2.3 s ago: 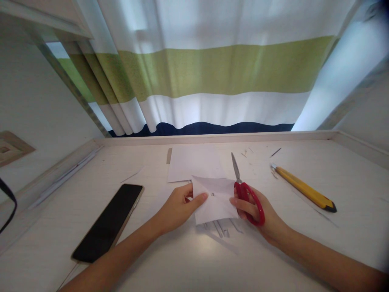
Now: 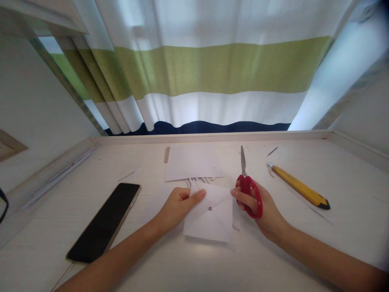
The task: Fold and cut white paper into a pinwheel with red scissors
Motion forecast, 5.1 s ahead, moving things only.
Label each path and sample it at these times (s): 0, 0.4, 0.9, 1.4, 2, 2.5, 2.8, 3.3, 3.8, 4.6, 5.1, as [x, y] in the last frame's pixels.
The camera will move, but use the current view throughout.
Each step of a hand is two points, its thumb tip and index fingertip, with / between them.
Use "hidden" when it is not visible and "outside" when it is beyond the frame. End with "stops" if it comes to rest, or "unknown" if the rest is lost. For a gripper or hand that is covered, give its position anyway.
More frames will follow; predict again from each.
creased white paper square: [210, 210] [210, 211] [210, 212] [215, 199] [220, 197] [212, 202] [191, 178] [170, 168] [178, 172] stops
red-handled scissors: [246, 182] [245, 182] [243, 185] [255, 176] [266, 176] [254, 184] [251, 196] [229, 227] [227, 234] [227, 227] [227, 227]
left hand: [205, 193]/[207, 209] [207, 194]/[207, 209] [207, 196]/[203, 212] [208, 195]/[212, 203] [230, 237]/[236, 245] [220, 224]/[216, 260] [204, 197]/[204, 233] [192, 186]/[193, 217] [198, 191]/[200, 218] [200, 190]/[203, 222] [199, 195]/[199, 228]
right hand: [233, 190]/[237, 187] [233, 191]/[237, 187] [229, 195]/[237, 189] [239, 187]/[245, 182] [250, 188]/[254, 185] [243, 194]/[243, 192] [259, 198]/[239, 200] [235, 234]/[219, 233] [232, 245]/[222, 250] [231, 228]/[225, 248] [230, 231]/[224, 249]

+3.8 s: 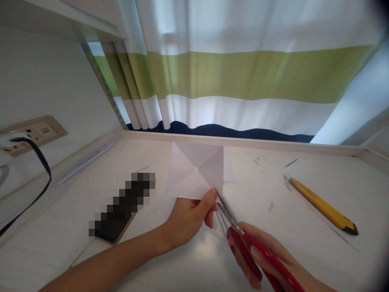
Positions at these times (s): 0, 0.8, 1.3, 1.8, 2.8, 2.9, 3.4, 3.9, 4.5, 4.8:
red-handled scissors: [242, 235] [242, 228] [242, 229] [241, 228] [241, 225] [241, 224] [240, 223] [240, 221] [236, 221] [237, 224]
left hand: [215, 189]/[214, 215] [217, 189]/[218, 219] [214, 194]/[213, 224] [215, 193]/[213, 225] [214, 189]/[216, 215] [214, 189]/[215, 215] [220, 192]/[219, 212] [220, 190]/[218, 213] [219, 189]/[215, 214] [220, 189]/[214, 217]
right hand: [248, 245]/[235, 250] [246, 230]/[239, 248] [246, 232]/[236, 249] [245, 233]/[236, 249] [244, 227]/[234, 241] [243, 226]/[234, 240] [249, 221]/[230, 235] [247, 223]/[229, 232] [242, 221]/[228, 233] [244, 227]/[229, 238]

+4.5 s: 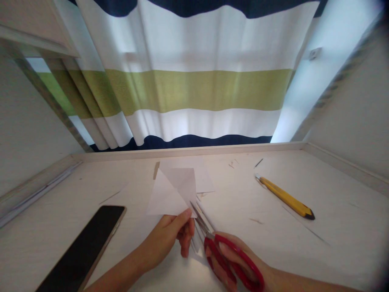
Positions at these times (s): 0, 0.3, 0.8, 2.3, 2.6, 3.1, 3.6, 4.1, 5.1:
right hand: [218, 238]/[207, 256] [220, 246]/[208, 262] [218, 246]/[213, 261] [221, 249]/[213, 263] [220, 249]/[214, 263] [219, 247]/[213, 263] [217, 246]/[214, 263] [217, 248]/[214, 264] [217, 246]/[216, 266]

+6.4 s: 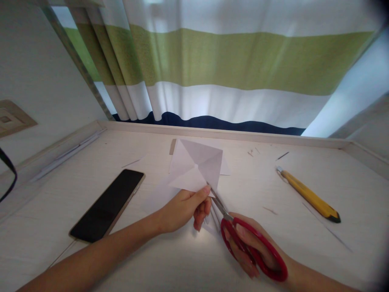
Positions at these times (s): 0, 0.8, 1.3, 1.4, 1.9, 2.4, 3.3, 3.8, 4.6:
left hand: [209, 186]/[208, 217] [206, 185]/[206, 218] [209, 187]/[208, 219] [208, 188]/[208, 219] [210, 188]/[208, 220] [209, 188]/[206, 221] [209, 187]/[205, 222] [203, 187]/[205, 220] [204, 189]/[200, 223]
right hand: [235, 225]/[236, 245] [233, 225]/[231, 243] [233, 229]/[230, 248] [234, 230]/[226, 246] [234, 232]/[232, 249] [235, 232]/[236, 245] [231, 232]/[221, 229] [231, 234]/[226, 241] [235, 234]/[217, 228]

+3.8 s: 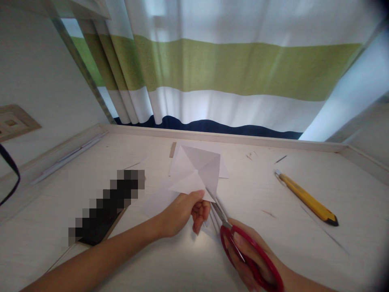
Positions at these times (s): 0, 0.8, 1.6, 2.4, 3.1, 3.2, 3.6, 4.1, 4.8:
creased white paper square: [196, 171] [197, 174] [197, 176] [198, 178] [199, 176] [199, 176] [199, 177] [199, 176] [203, 180]
left hand: [203, 189]/[205, 222] [204, 192]/[200, 225] [206, 195]/[199, 229] [207, 198]/[200, 232] [208, 198]/[202, 232] [208, 198]/[201, 232] [207, 198]/[200, 233] [208, 198]/[200, 233] [210, 203]/[202, 240]
right hand: [229, 236]/[225, 244] [233, 236]/[216, 230] [233, 236]/[222, 241] [231, 237]/[230, 250] [230, 236]/[231, 251] [229, 237]/[230, 250] [231, 235]/[230, 251] [230, 239]/[224, 247] [230, 241]/[223, 248]

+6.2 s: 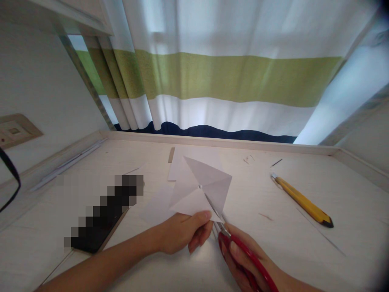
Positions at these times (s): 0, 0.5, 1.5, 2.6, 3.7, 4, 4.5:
creased white paper square: [200, 187] [200, 187] [201, 189] [202, 191] [202, 191] [202, 190] [187, 182]
left hand: [212, 209]/[200, 246] [212, 211]/[199, 248] [209, 214]/[199, 252] [209, 216]/[199, 254] [209, 215]/[199, 253] [210, 215]/[198, 252] [202, 200]/[193, 235]
right hand: [225, 244]/[222, 249] [228, 245]/[223, 253] [228, 246]/[224, 252] [231, 251]/[221, 249] [229, 250]/[215, 250] [230, 251]/[214, 246] [222, 238]/[224, 247]

